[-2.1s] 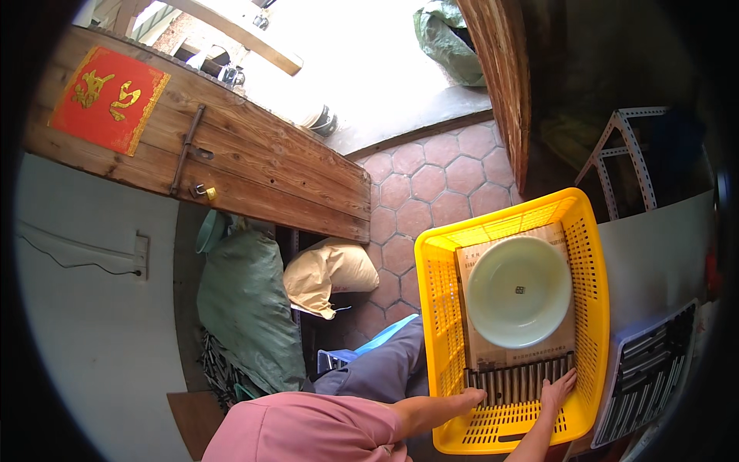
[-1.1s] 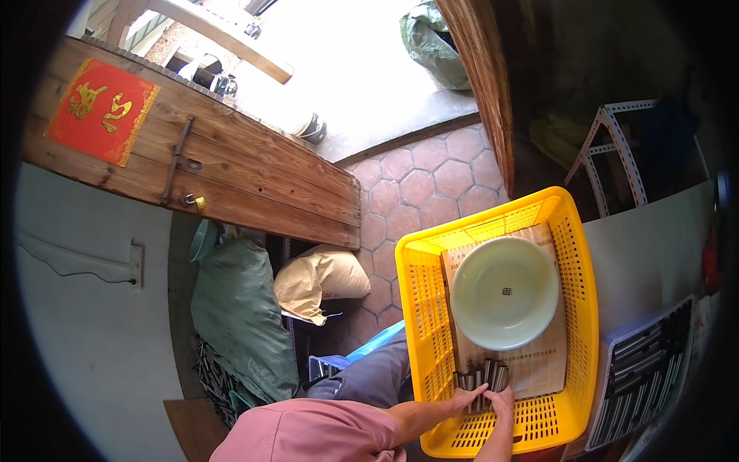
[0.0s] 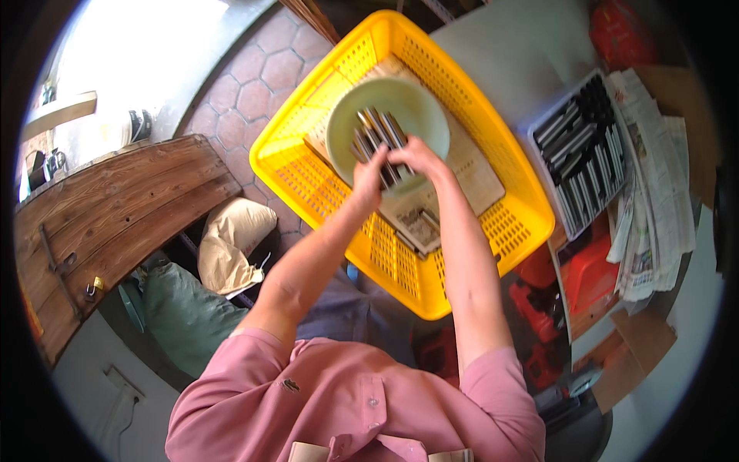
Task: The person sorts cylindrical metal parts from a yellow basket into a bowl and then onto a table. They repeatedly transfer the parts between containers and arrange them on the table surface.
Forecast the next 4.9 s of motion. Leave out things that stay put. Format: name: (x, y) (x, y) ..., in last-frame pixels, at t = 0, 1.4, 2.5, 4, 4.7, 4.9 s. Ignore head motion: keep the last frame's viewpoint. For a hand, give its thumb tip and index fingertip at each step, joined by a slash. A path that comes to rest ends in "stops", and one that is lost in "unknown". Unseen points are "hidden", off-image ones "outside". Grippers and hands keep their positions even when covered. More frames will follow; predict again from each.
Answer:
pale green plastic bowl: (387, 133) (387, 133) (389, 145) (515, 32) stops
newspaper sheet: (445, 179) (445, 179) (445, 179) (445, 179) (404, 145) (408, 149)
bunch of metal tubes: (381, 144) (385, 131) (390, 140) (509, 30) stops
left hand: (385, 148)/(386, 151) (332, 194)/(334, 187) (334, 199)/(335, 194) (336, 208)/(337, 206) stops
right hand: (390, 157)/(389, 146) (407, 246)/(409, 243) (404, 194)/(408, 190) (441, 147)/(448, 139) (395, 191)/(412, 158) (401, 184)/(409, 165)

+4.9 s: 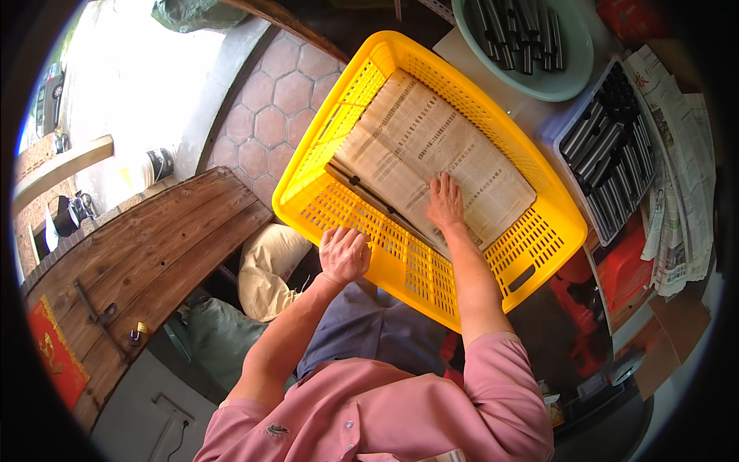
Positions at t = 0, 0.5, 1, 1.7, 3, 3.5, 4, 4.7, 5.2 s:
newspaper sheet: (433, 164) (453, 124) (469, 151) (612, 195) (567, 218) (544, 227) hidden (678, 171) (678, 178)
left hand: (365, 244)/(364, 242) (369, 239)/(366, 239) (377, 233)/(372, 234) (376, 229)/(377, 226) (499, 233)/(494, 222) (555, 263)/(563, 264) (496, 242)/(493, 226) (406, 267)/(405, 257) (414, 234)/(411, 235)
right hand: (431, 200)/(437, 179) (501, 181)/(502, 180) (544, 214)/(548, 209) unknown

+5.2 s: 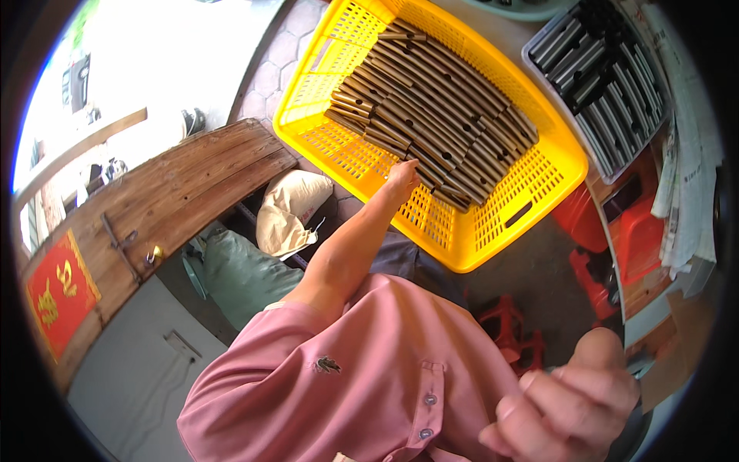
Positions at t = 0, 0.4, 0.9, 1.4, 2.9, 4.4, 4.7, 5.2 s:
bunch of metal tubes: hidden hidden (441, 155) (441, 164) outside outside hidden hidden
bunch of metal tubes: hidden hidden hidden hidden hidden (428, 74) outside outside
left hand: (417, 170)/(414, 170) (431, 156)/(438, 163) (429, 151)/(431, 169) (423, 152)/(440, 155) (405, 127)/(390, 135) (423, 75)/(423, 75) outside outside
right hand: (485, 428)/(492, 412) (400, 156)/(395, 132) (438, 161)/(454, 143) (436, 164)/(437, 154) (446, 106)/(449, 89) (434, 87)/(437, 52) outside outside

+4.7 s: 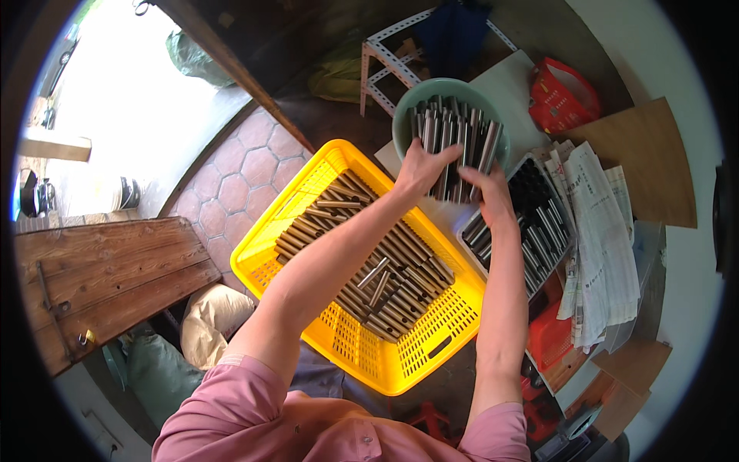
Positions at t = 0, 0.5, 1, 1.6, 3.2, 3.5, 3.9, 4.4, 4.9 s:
left hand: (458, 149)/(442, 144) (456, 152)/(421, 120) (438, 132)/(415, 99) (416, 127)/(404, 97) (428, 117)/(434, 88) (406, 120)/(414, 93) (397, 128)/(416, 101) (389, 119)/(400, 98) (165, 270)/(166, 273)
right hand: (464, 169)/(469, 148) (465, 140)/(497, 133) (479, 148)/(493, 139) (474, 255)/(485, 239) (298, 346)/(305, 339) (311, 344)/(319, 336) (348, 316)/(354, 307) (438, 194)/(437, 194) (437, 182)/(436, 179)

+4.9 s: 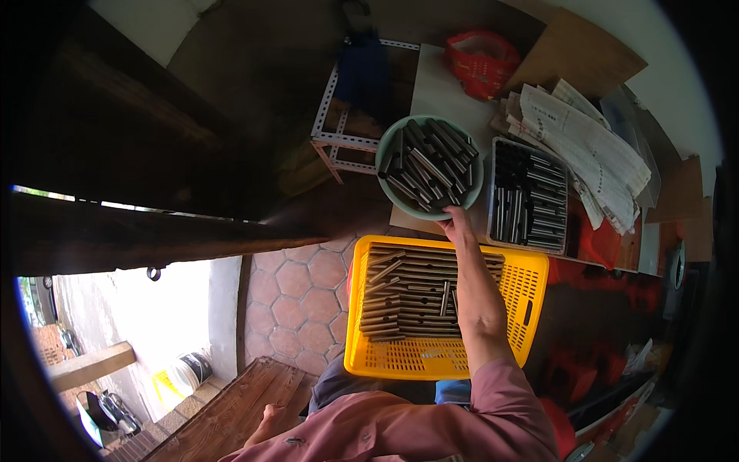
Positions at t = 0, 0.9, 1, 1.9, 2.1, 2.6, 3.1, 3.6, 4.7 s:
pale green plastic bowl: (430, 167) (460, 334) (453, 351) outside outside (450, 461) (521, 445) (568, 415) (617, 359)
left hand: (284, 405)/(287, 406) (296, 321)/(297, 316) (301, 316)/(302, 311) (423, 364)/(427, 358) (419, 356)/(421, 350) (400, 350)/(404, 339) (385, 350)/(388, 341) (394, 348)/(394, 338) (538, 333)/(535, 329)
right hand: (445, 205)/(442, 203) (450, 362)/(454, 350) (451, 366)/(454, 356) (404, 461)/(410, 459) (387, 461)/(393, 459) (403, 461)/(407, 459) (477, 452)/(480, 449) (526, 427)/(529, 425) (587, 376)/(587, 373)

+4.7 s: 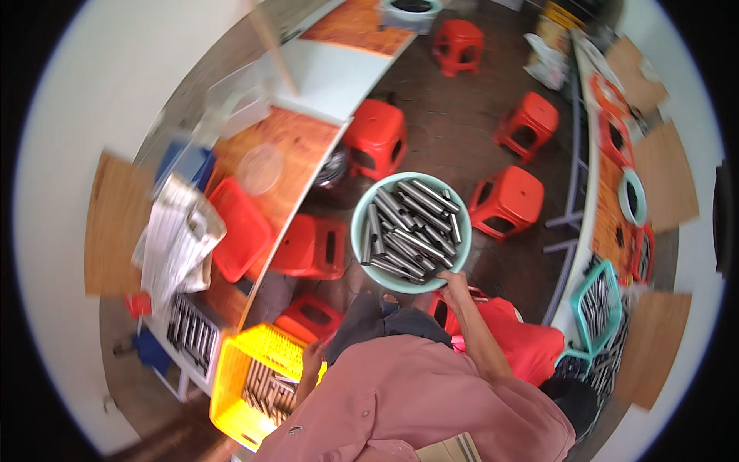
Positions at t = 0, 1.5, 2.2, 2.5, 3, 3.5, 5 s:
pale green plastic bowl: (411, 232) (577, 262) (620, 314) (631, 324) (639, 342) (647, 360) (363, 320)
left hand: (319, 347)/(320, 344) (574, 211)/(570, 220) (630, 283)/(626, 283) (650, 311)/(647, 306) (656, 347)/(652, 343) (649, 363)/(650, 358) (470, 304)/(457, 319)
right hand: (435, 272)/(433, 266) (550, 291)/(548, 288) (599, 338)/(596, 335) (615, 354)/(608, 348) (621, 363)/(617, 353) (627, 343)/(632, 338) (357, 270)/(348, 275)

